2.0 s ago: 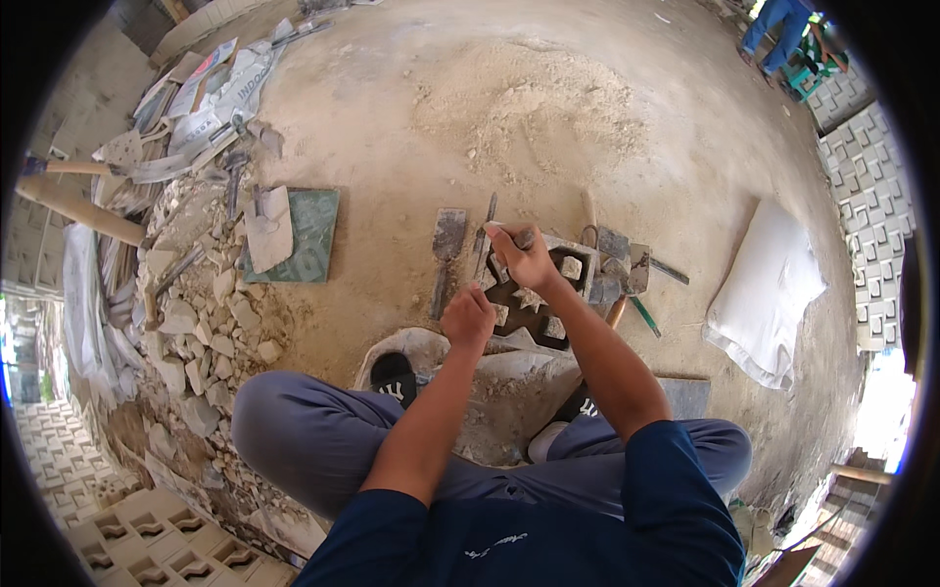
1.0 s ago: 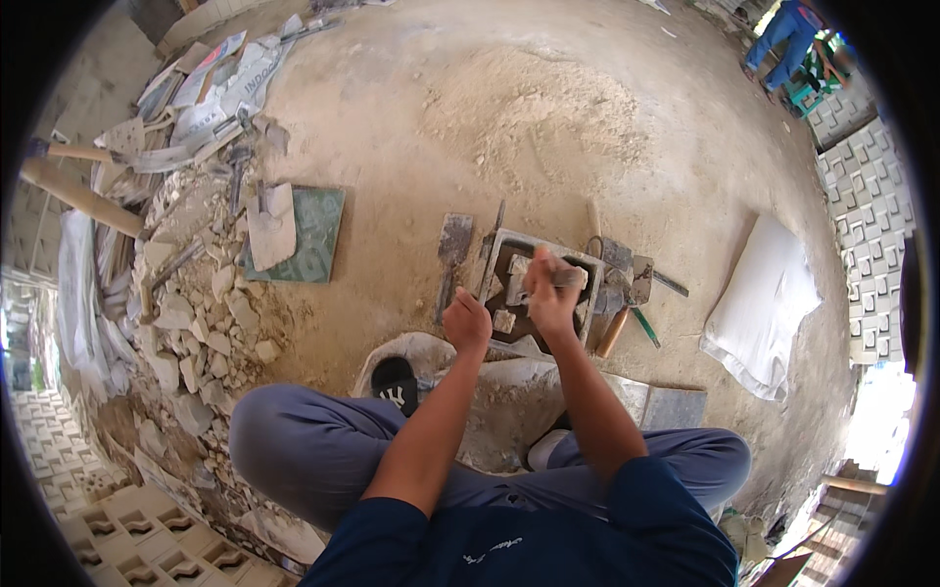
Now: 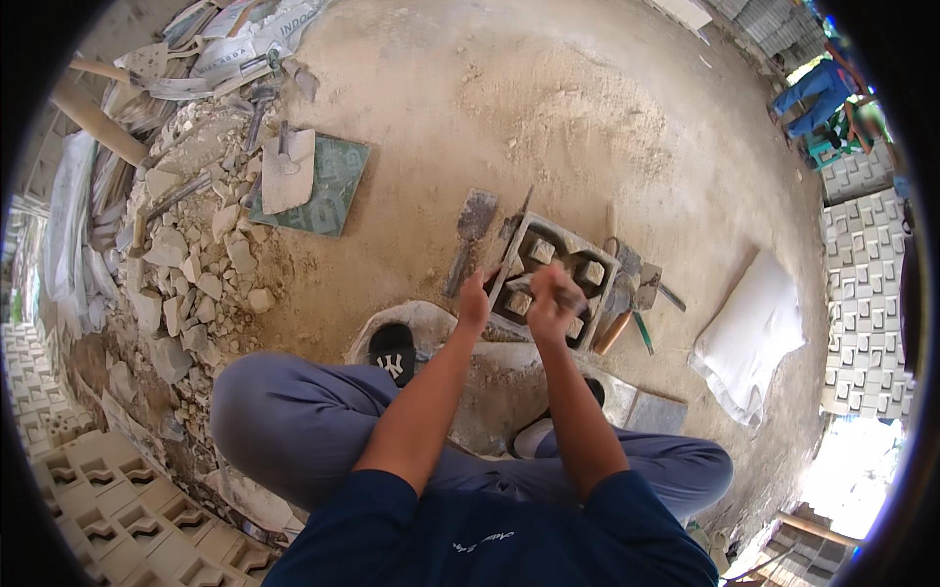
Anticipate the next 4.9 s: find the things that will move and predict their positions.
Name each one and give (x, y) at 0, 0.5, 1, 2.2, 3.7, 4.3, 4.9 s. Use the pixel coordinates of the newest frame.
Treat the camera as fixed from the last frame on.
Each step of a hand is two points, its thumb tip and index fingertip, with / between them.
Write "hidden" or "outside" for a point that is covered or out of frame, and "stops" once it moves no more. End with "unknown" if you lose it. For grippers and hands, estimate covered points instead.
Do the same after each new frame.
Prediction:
metal tamping bar: (546, 289) (542, 289) (537, 298) (565, 319) (582, 306) (564, 324) (575, 334)
left hand: (477, 271)/(501, 270) (481, 274)/(506, 271) (480, 274)/(503, 271) (476, 277)/(494, 274) (481, 280)/(497, 277) (476, 278)/(485, 282) (505, 266)/(486, 272)
right hand: (553, 259)/(544, 291) (539, 269)/(535, 296) (523, 276)/(526, 302) (569, 297)/(555, 327) (587, 289)/(583, 323) (580, 314)/(546, 333) (546, 321)/(556, 336)

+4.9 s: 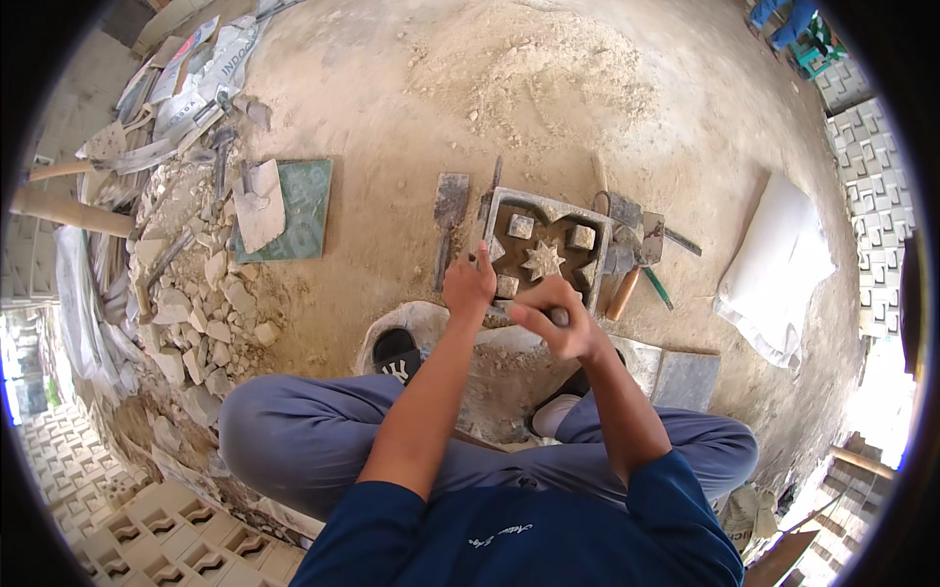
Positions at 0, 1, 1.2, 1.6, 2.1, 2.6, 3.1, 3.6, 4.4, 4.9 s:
metal tamping bar: (555, 316) (587, 298) (581, 308) (566, 297) (571, 304) (568, 292) (575, 299) (583, 305) (595, 317) (600, 310)
left hand: (484, 243)/(469, 252) (477, 245)/(477, 263) (471, 246)/(475, 264) (469, 246)/(476, 266) (468, 248)/(474, 271) (466, 245)/(473, 267) (467, 243)/(473, 263) (466, 243)/(474, 267) (465, 245)/(470, 273) (461, 245)/(463, 271)
right hand: (517, 308)/(535, 320) (655, 268)/(614, 321) (626, 293)/(604, 332) (584, 271)/(580, 320) (580, 279)/(578, 316) (588, 283)/(587, 315) (590, 274)/(585, 313) (609, 283)/(594, 316) (627, 327)/(611, 349) (606, 312)/(611, 340)

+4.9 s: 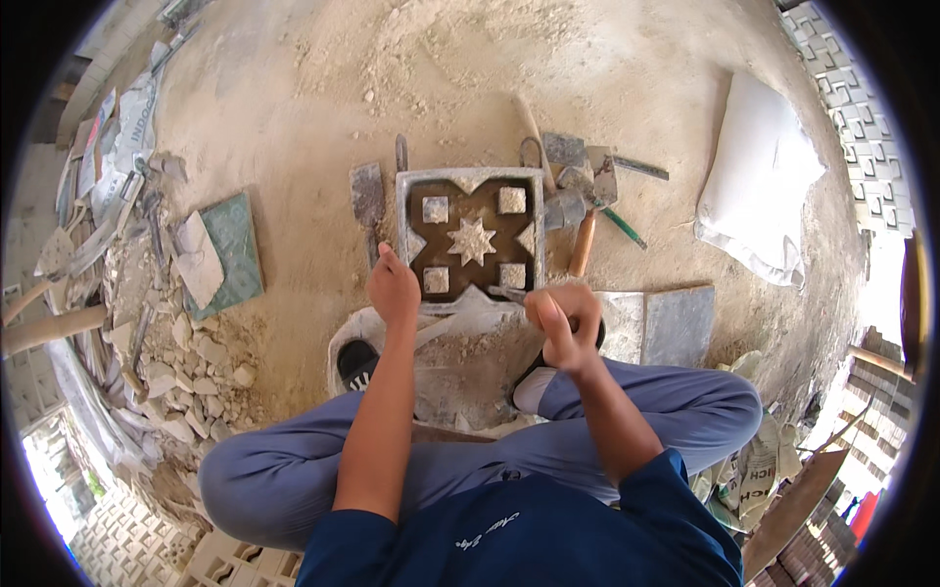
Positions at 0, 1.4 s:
metal tamping bar: (532, 301) (494, 295)
right hand: (534, 307)/(557, 330) (508, 277)/(518, 310)

